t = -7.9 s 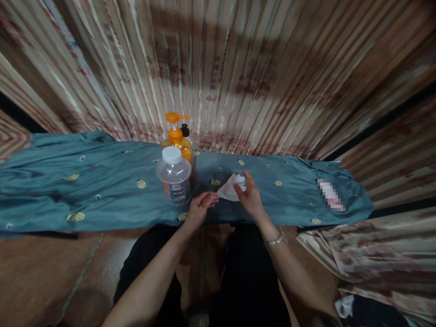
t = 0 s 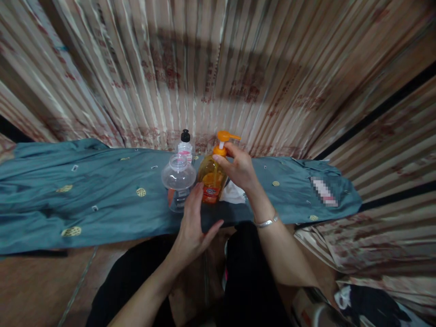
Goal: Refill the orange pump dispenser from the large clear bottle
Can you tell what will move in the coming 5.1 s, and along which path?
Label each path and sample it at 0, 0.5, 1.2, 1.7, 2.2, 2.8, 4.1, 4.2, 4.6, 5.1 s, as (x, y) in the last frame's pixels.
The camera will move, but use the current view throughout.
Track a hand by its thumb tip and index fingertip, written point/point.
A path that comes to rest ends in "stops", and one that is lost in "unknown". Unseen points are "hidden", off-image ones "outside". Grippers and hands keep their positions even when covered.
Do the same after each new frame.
orange dispenser bottle: (212, 177) (223, 183) (223, 183) (223, 185) stops
orange pump head with tube: (222, 144) (241, 150) (232, 155) stops
left hand: (219, 217)/(199, 187) (225, 204)/(202, 174) (226, 201)/(210, 181) stops
right hand: (213, 156)/(214, 153) (228, 162)/(227, 157) (244, 162)/(234, 159) (224, 165)/(228, 164) (222, 167)/(227, 163) (224, 169)/(226, 161) (222, 168)/(225, 161) (220, 167)/(228, 160) (225, 167)/(225, 157) (222, 167)/(226, 161)

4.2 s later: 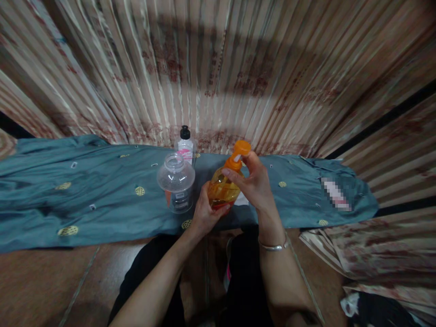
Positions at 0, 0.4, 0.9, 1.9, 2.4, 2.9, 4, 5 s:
orange pump head with tube: (238, 156) (237, 156) (238, 156) (237, 155) (247, 148) hidden (269, 167) (275, 181)
right hand: (221, 169)/(231, 160) (226, 168)/(227, 156) (223, 168)/(228, 161) (221, 171)/(232, 163) (232, 162)/(231, 155) (342, 81)/(333, 85) (271, 172)/(263, 163) (243, 182)/(234, 177)

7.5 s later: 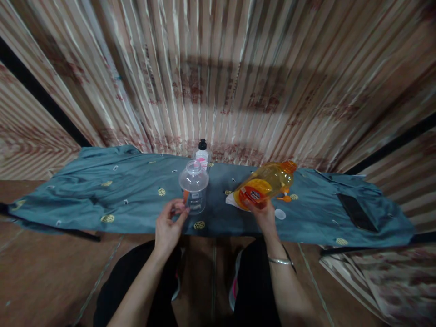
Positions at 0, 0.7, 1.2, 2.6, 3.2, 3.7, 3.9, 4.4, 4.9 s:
large clear bottle: (194, 188) (194, 185) (198, 189) (216, 197) (217, 185) (204, 182) (205, 181) (203, 183) (201, 185)
orange dispenser bottle: (266, 185) (252, 183) (249, 184) (257, 180) (257, 180) (257, 180) (257, 180) (253, 173) (248, 173)
left hand: (188, 207)/(185, 203) (197, 198)/(191, 192) (206, 208)/(195, 195) (222, 223)/(209, 203) (191, 192)/(206, 196) (185, 190)/(195, 190) (185, 189)/(193, 189) (181, 191)/(185, 190) (177, 196)/(183, 191)
right hand: (244, 200)/(251, 195) (240, 197)/(251, 194) (237, 199)/(247, 193) (204, 226)/(231, 183) (202, 189)/(221, 163) (257, 189)/(297, 169) (248, 191)/(275, 174) (240, 186)/(252, 178) (236, 188)/(249, 175)

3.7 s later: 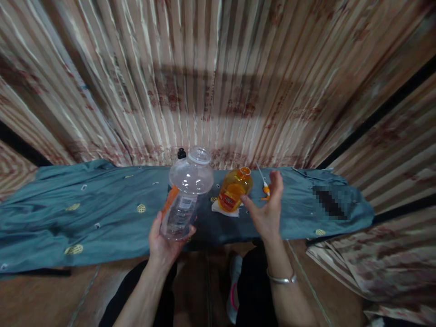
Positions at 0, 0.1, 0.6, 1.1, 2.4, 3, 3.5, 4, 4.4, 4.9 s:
large clear bottle: (185, 195) (186, 193) (184, 196) (183, 198) (188, 202) (186, 203) (182, 204) (179, 206) (178, 204) (176, 203)
orange dispenser bottle: (235, 189) (235, 189) (232, 181) (228, 181) (229, 183) (230, 186) stops
left hand: (164, 207)/(176, 205) (164, 206)/(174, 203) (161, 208)/(165, 205) (157, 214)/(163, 207) (165, 209)/(167, 207) (163, 210)/(162, 208) unknown
right hand: (238, 196)/(273, 172) (231, 198)/(256, 178) (223, 193)/(235, 184) (220, 196)/(232, 181) (220, 194)/(233, 182) (221, 201)/(231, 184) stops

